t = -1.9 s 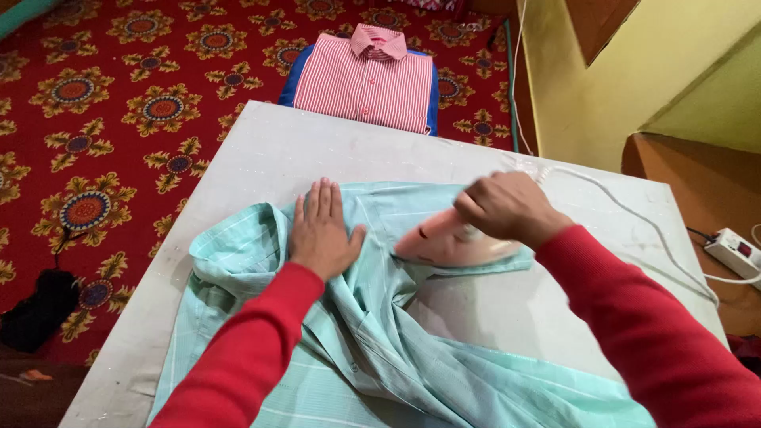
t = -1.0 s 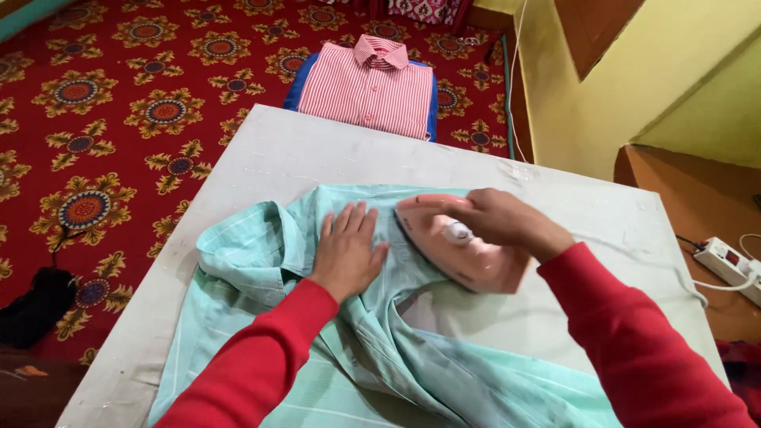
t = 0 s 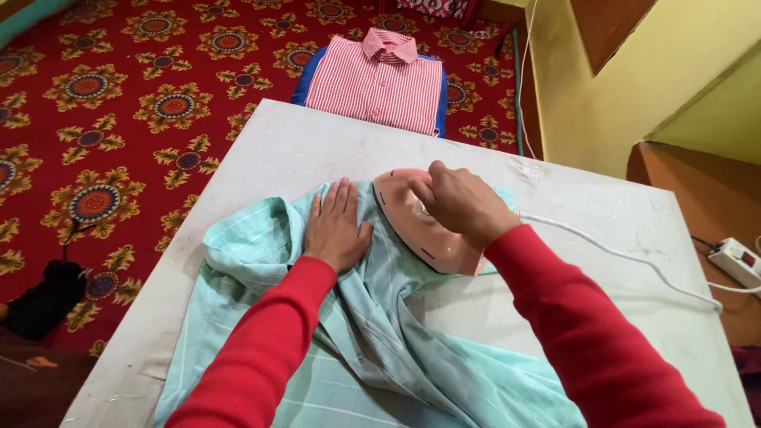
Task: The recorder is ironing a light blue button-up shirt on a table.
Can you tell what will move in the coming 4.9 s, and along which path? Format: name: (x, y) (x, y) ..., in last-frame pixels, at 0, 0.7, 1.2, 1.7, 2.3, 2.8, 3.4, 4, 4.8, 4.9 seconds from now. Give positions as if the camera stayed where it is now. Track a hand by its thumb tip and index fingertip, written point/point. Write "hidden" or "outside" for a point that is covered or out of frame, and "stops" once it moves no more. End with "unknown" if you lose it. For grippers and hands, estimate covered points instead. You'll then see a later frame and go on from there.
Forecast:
pink clothes iron: (428, 222) (504, 233) (425, 217) (429, 221) (431, 226) (431, 214) (532, 234) (464, 209) (493, 201) (487, 221)
left hand: (367, 224)/(351, 183) (382, 222)/(354, 181) (415, 291)/(368, 200) (391, 244)/(366, 195) (384, 241)/(365, 194) (384, 242)/(364, 194) (382, 243)/(362, 195) (382, 242)/(361, 193) (382, 217)/(365, 178) (383, 218)/(365, 178)
right hand: (413, 181)/(438, 185) (499, 184)/(519, 203) (415, 183)/(426, 176) (415, 179)/(441, 186) (425, 192)/(422, 184) (427, 184)/(425, 168) (529, 212)/(532, 209) (472, 156)/(480, 181) (494, 161)/(506, 178) (484, 181)/(493, 201)

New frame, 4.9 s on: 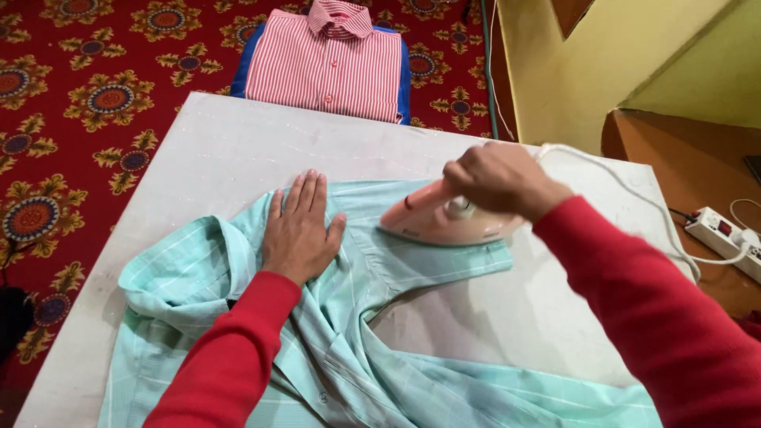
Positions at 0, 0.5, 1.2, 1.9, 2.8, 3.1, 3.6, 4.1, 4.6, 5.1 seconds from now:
pink clothes iron: (455, 214) (444, 258) (463, 276) (466, 191) (392, 186) (418, 246) (473, 265) (322, 226) (403, 226) (482, 239)
left hand: (341, 218)/(318, 174) (340, 218)/(317, 174) (338, 217)/(315, 174) (384, 309)/(340, 221) (363, 273)/(303, 190) (355, 281)/(303, 190) (348, 252)/(297, 190) (289, 248)/(256, 209) (289, 244)/(258, 206) (366, 218)/(340, 180)
right hand: (449, 170)/(462, 190) (441, 214)/(459, 228) (464, 223)/(471, 252) (471, 133)/(483, 155) (396, 128)/(413, 155) (420, 188)/(435, 208) (454, 213)/(480, 229) (302, 180)/(338, 176) (386, 172)/(420, 179) (466, 180)/(498, 191)

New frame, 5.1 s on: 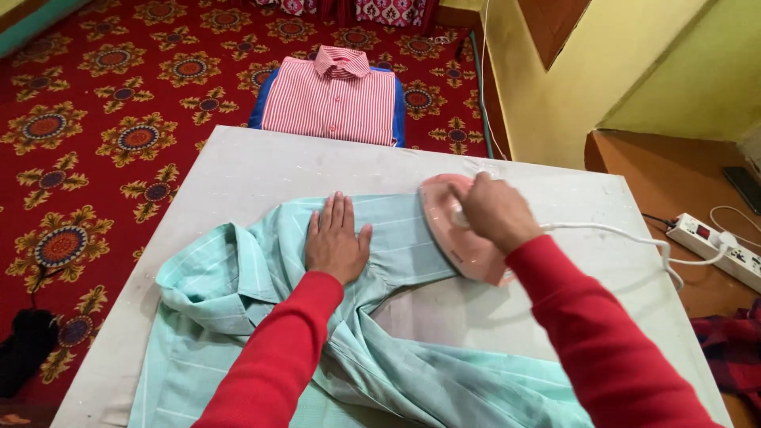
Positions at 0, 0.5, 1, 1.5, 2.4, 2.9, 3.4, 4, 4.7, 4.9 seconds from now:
pink clothes iron: (464, 228) (636, 169) (692, 184) (673, 191) stops
light blue button-up shirt: (327, 333) (327, 333) (327, 333) (320, 319) (376, 283) (399, 275) (389, 289) (391, 305) (338, 199) (329, 200)
left hand: (368, 227)/(345, 197) (360, 226)/(336, 196) (385, 210)/(361, 179) (386, 201)/(373, 189) (236, 95)/(240, 103) (251, 76)/(263, 77) (204, 213)/(197, 193) (193, 327)/(181, 327) (225, 157)/(209, 144) (240, 211)/(203, 191)
right hand: (451, 186)/(480, 196) (636, 178)/(640, 180) (649, 219)/(670, 209) (621, 331)/(609, 321) (515, 266)/(523, 241) (580, 176)/(588, 171) (594, 272)/(599, 253) (617, 372)/(631, 371) (600, 201)/(597, 191) (483, 239)/(472, 242)

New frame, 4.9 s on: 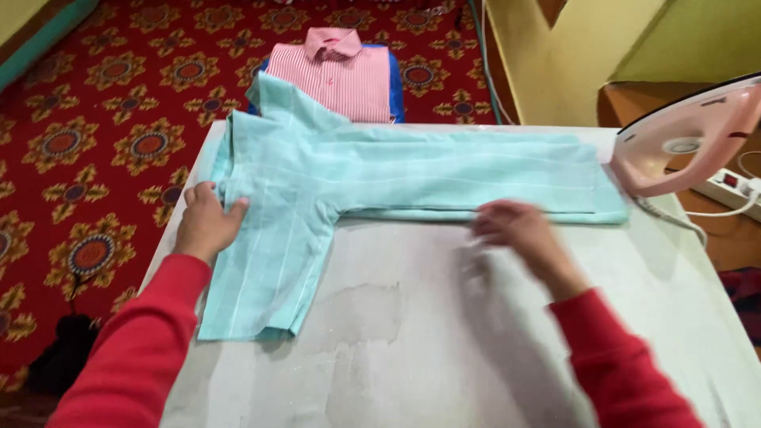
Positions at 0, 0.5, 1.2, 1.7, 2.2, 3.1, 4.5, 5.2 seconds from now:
light blue button-up shirt: (333, 184) (326, 185) (370, 218) (376, 207) (384, 224) (379, 223) (396, 223) (401, 231)
left hand: (245, 202)/(207, 185) (239, 250)/(229, 266) (378, 294)/(375, 286) (396, 303)/(392, 228) (283, 296)/(294, 284) (410, 248)/(421, 250) (434, 336)/(425, 256) (347, 353)/(344, 347)
right hand: (490, 210)/(479, 214) (330, 277)/(331, 288) (470, 388)/(457, 339) (553, 352)/(543, 334) outside/(471, 411) (529, 327)/(527, 325) (460, 371)/(508, 296) outside/(557, 415)

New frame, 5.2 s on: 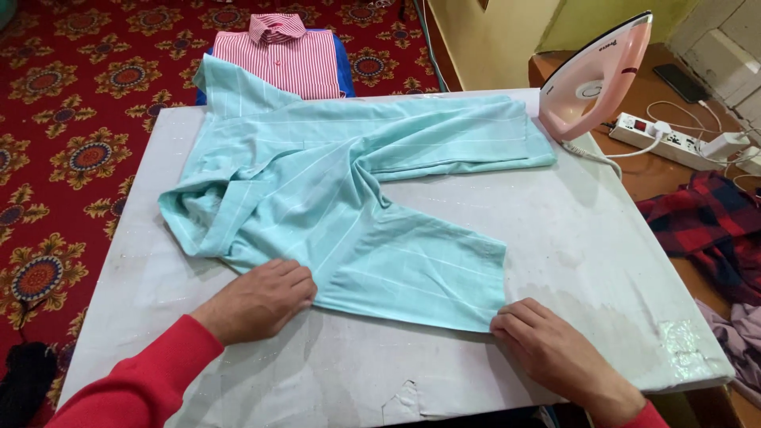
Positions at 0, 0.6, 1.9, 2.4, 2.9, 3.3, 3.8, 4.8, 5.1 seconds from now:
pink clothes iron: (592, 83) (592, 83) (478, 203) (438, 224) (462, 230) (458, 220) (423, 232) (387, 305) (413, 225)
light blue button-up shirt: (345, 190) (331, 182) (334, 190) (334, 190) (327, 182) (322, 188) (322, 188) (322, 188) (313, 185)
left hand: (307, 305)/(304, 300) (373, 269)/(363, 193) (390, 318)/(338, 248) (393, 322)/(332, 243) (393, 200)/(392, 193) (398, 200)/(400, 190) (342, 290)/(299, 244) (319, 292)/(256, 253) (317, 304)/(273, 269)
right hand: (496, 340)/(494, 329) (438, 299)/(463, 230) (482, 194)/(458, 175) (429, 216)/(469, 222) (463, 227)/(497, 234) (449, 221)/(482, 228) (419, 228)/(454, 228) (389, 281)/(417, 272) (405, 206)/(438, 213)

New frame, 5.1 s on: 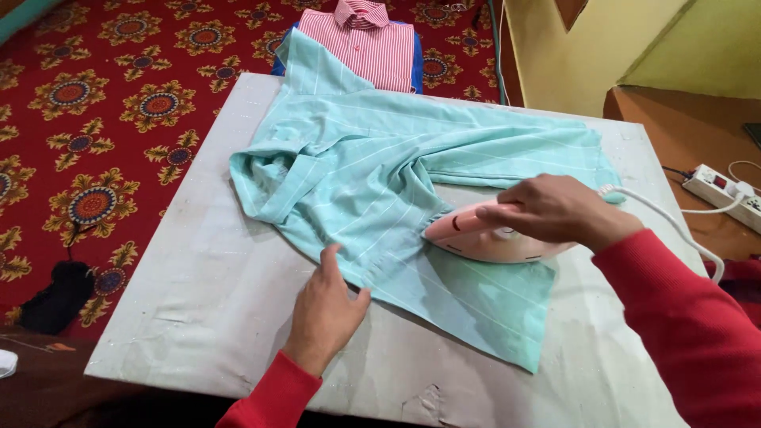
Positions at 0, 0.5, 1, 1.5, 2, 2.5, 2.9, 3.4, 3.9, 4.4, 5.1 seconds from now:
pink clothes iron: (499, 234) (445, 247) (454, 310) (537, 338) (508, 272) (516, 257) (531, 260) (491, 266) (451, 241) (417, 265) (444, 329)
light blue button-up shirt: (386, 175) (388, 173) (408, 182) (408, 182) (408, 182) (408, 182) (408, 182) (408, 182) (392, 182) stops
left hand: (367, 288)/(334, 245) (352, 275)/(329, 243) (389, 213)/(399, 214) (420, 286)/(425, 240) (440, 309)/(406, 243) (440, 312)/(395, 243) (446, 326)/(429, 257) (369, 291)/(338, 250) (327, 244)/(312, 244) (333, 262)/(308, 244) (421, 238)/(421, 232)
right hand: (480, 215)/(507, 229) (423, 240)/(452, 238) (437, 294)/(472, 289) (514, 309)/(539, 332) (495, 242)/(518, 263) (521, 232)/(498, 210) (532, 227)/(512, 215) (470, 236)/(507, 264) (434, 214)/(463, 229) (406, 232)/(434, 246) (434, 313)/(470, 321)

